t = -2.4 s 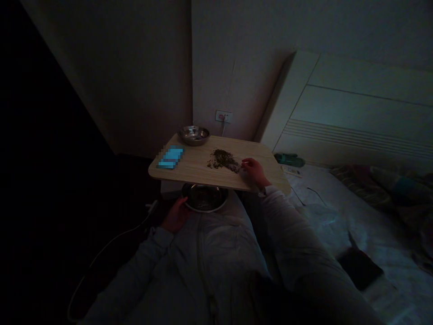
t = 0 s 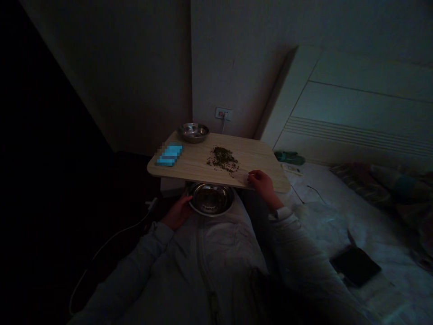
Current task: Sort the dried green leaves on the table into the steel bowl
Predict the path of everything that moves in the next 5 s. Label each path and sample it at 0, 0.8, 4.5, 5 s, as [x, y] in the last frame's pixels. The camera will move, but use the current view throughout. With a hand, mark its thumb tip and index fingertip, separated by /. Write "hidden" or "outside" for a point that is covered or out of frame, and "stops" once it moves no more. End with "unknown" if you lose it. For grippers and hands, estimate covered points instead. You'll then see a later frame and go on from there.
steel bowl: [211, 200] [222, 202] hidden hidden
clear plastic lid: [242, 178] [233, 182] hidden hidden
left hand: [193, 197]/[193, 193] [203, 198]/[204, 194] unknown
right hand: [247, 177]/[247, 175] [239, 182]/[239, 181] unknown

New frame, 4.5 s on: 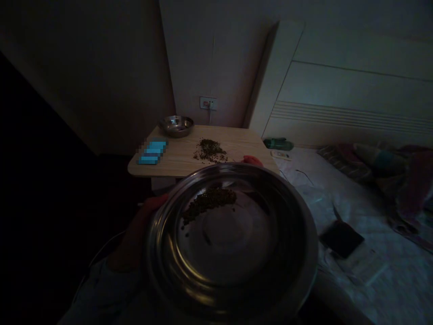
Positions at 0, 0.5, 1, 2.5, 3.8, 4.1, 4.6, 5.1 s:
steel bowl: hidden hidden hidden [201, 215] [201, 191] [202, 192] [205, 196] [203, 194]
clear plastic lid: hidden hidden hidden [236, 164] [236, 166] [230, 163] [218, 158] [217, 158]

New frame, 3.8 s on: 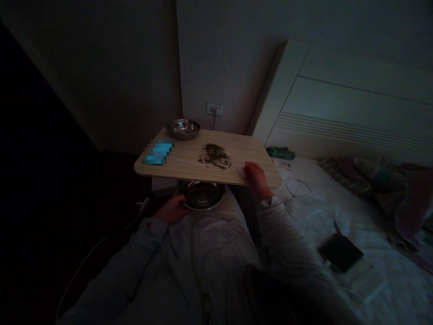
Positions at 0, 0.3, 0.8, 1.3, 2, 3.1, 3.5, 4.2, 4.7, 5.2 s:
clear plastic lid: [239, 172] [233, 168] [222, 162] [221, 162] [218, 162] [211, 168] [208, 169] [207, 174] [213, 160] [202, 153]
right hand: [243, 162]/[245, 165] [236, 162]/[238, 164] [225, 158]/[226, 159] [225, 161]/[225, 161] [221, 162]/[221, 162] [216, 164]/[215, 164] [215, 167]/[213, 166] [212, 171]/[210, 170] [217, 161]/[216, 162] [210, 155]/[210, 153]

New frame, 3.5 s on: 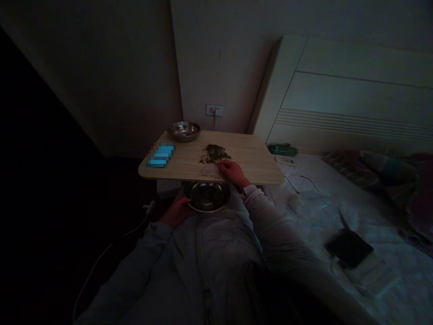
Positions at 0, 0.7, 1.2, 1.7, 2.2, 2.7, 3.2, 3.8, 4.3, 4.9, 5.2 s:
clear plastic lid: [210, 170] [209, 174] [214, 160] [204, 154] [204, 158] [206, 160] [208, 164] [214, 165] [201, 157] [204, 165] [205, 169]
right hand: [216, 167]/[215, 166] [214, 171]/[213, 171] [219, 161]/[217, 162] [212, 155]/[211, 154] [214, 161]/[210, 159] [214, 164]/[209, 162] [218, 165]/[212, 164] [222, 165]/[218, 166] [208, 161]/[205, 158] [209, 164]/[206, 164] [208, 168]/[208, 168]

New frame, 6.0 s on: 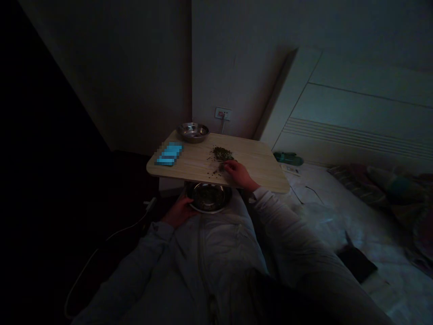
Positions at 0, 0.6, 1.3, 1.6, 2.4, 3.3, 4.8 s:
clear plastic lid: [218, 168] [210, 170] [209, 172] [208, 173] stops
right hand: [222, 167]/[219, 165] [216, 172]/[213, 170] [214, 173]/[211, 172] [213, 173]/[211, 173] [214, 174]/[211, 173] [212, 170]/[210, 167] [212, 171]/[208, 169]

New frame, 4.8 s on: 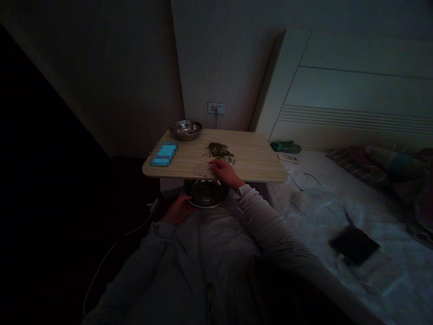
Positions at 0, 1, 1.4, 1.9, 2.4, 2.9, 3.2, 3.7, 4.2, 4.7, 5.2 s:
clear plastic lid: [202, 170] [202, 170] [202, 170] [202, 170] [202, 171] [202, 169] [202, 171] [202, 172] [229, 153] [223, 160] [222, 160]
right hand: [208, 167]/[205, 165] [209, 167]/[205, 165] [208, 167]/[205, 165] [208, 167]/[205, 166] [208, 167]/[205, 166] [208, 168]/[205, 166] [209, 168]/[205, 167] [208, 169]/[206, 168] [234, 150]/[232, 153] [228, 158]/[226, 158] [226, 160]/[224, 160]

